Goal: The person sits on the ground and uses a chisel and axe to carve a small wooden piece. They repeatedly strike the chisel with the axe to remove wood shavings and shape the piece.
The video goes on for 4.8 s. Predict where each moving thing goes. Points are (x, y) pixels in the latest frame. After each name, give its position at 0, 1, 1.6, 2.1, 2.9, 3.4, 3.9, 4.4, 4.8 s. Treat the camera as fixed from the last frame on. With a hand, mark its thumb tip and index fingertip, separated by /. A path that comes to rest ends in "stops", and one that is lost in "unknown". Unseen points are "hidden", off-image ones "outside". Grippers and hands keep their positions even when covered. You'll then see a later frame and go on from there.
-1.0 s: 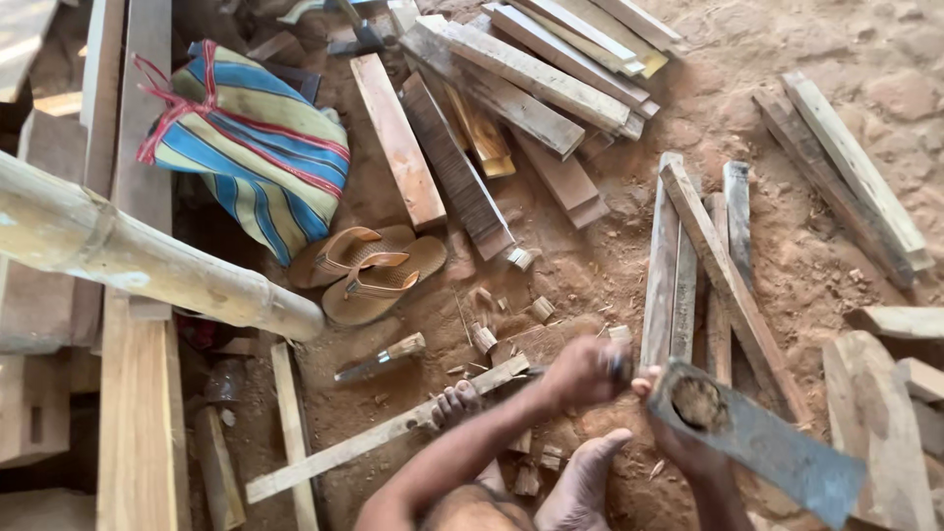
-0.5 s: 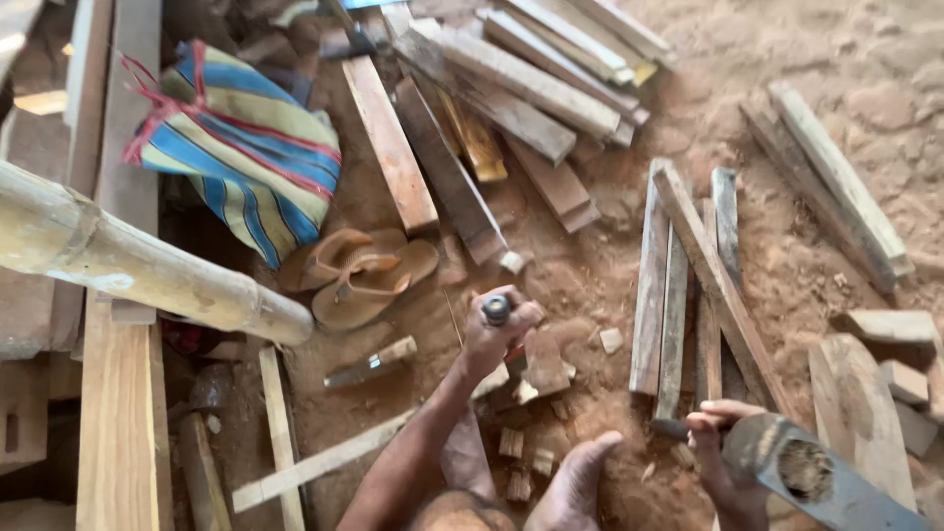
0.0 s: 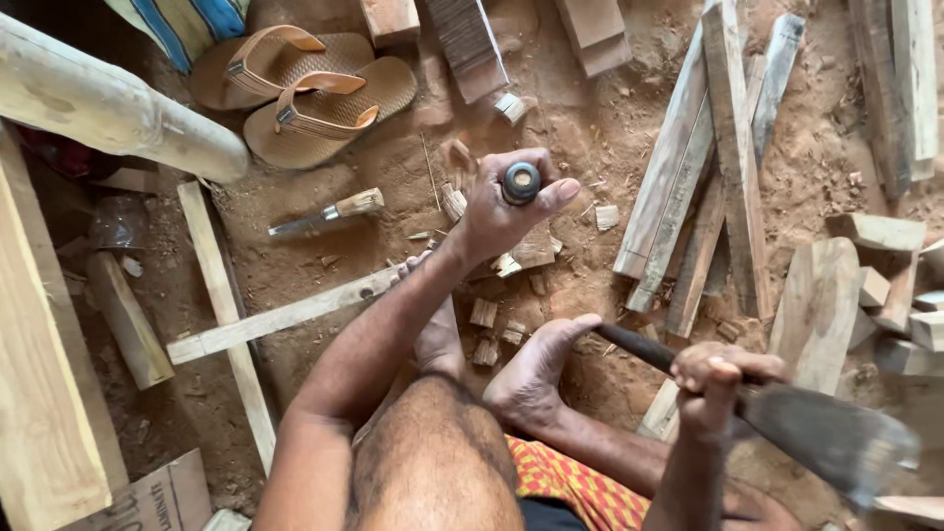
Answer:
chisel with round metal-ringed handle: (519, 187) (514, 156) (504, 161) (540, 180) (556, 217) (549, 214) (549, 218) (548, 222) (557, 206)
axe with dark handle: (767, 406) (807, 394) (802, 393) (777, 363) (875, 285) (666, 228) (633, 229) (741, 277) (686, 275)
left hand: (569, 186)/(549, 198) (564, 136)/(550, 150) (555, 141)/(542, 154) (586, 175)/(560, 193) (601, 210)/(572, 224) (597, 207)/(583, 211) (592, 217)/(580, 221) (595, 216)/(575, 222) (607, 212)/(584, 218)
right hand: (729, 368)/(734, 363) (768, 358)/(769, 358) (759, 358)/(768, 356) (715, 328)/(729, 328) (776, 283)/(784, 257) (636, 261)/(645, 258) (622, 258)/(632, 244) (646, 258)/(654, 255) (621, 276)/(631, 256)

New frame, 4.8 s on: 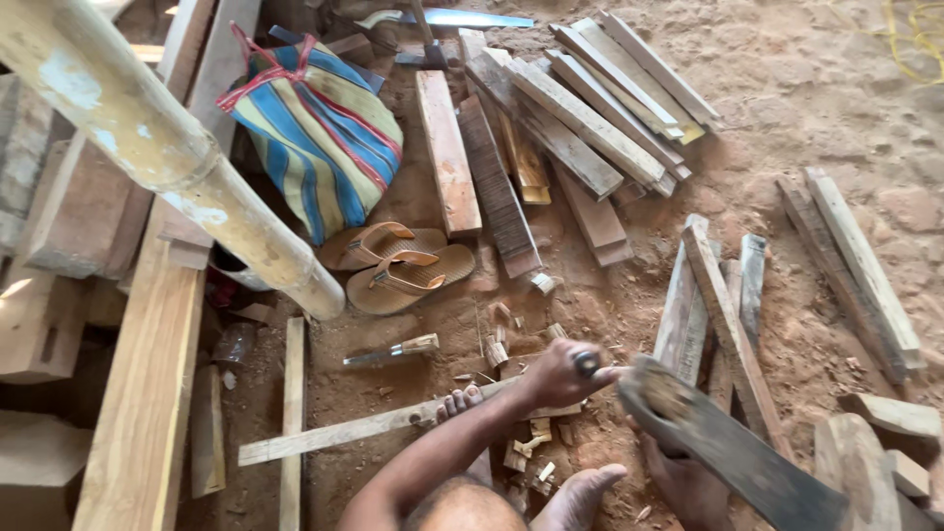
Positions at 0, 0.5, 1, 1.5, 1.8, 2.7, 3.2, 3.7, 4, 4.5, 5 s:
chisel with round metal-ringed handle: (581, 364) (574, 372) (573, 364) (561, 364) (555, 362) (552, 328) (554, 329) (567, 333) (574, 340) (594, 358) (593, 359)
axe with dark handle: (701, 435) (753, 449) (763, 502) outside outside outside outside outside (784, 525) (828, 388) (844, 361)
left hand: (623, 371)/(604, 376) (606, 380)/(595, 381) (610, 370)/(591, 377) (598, 366)/(579, 375) (593, 363)/(576, 372) (590, 334)/(579, 330) (591, 333)/(582, 335) (596, 334)/(586, 338) (607, 342)/(593, 347) (623, 359)/(615, 350) (626, 360)/(608, 358)
right hand: (642, 433)/(649, 415) (693, 425)/(702, 421) (693, 462)/(714, 454) (725, 501)/(740, 493) (756, 521)/(760, 515) (756, 501)/(761, 499) (749, 493)/(757, 493) (727, 499)/(732, 490) (710, 477)/(722, 473) (744, 384)/(757, 405) (914, 394)/(854, 380)

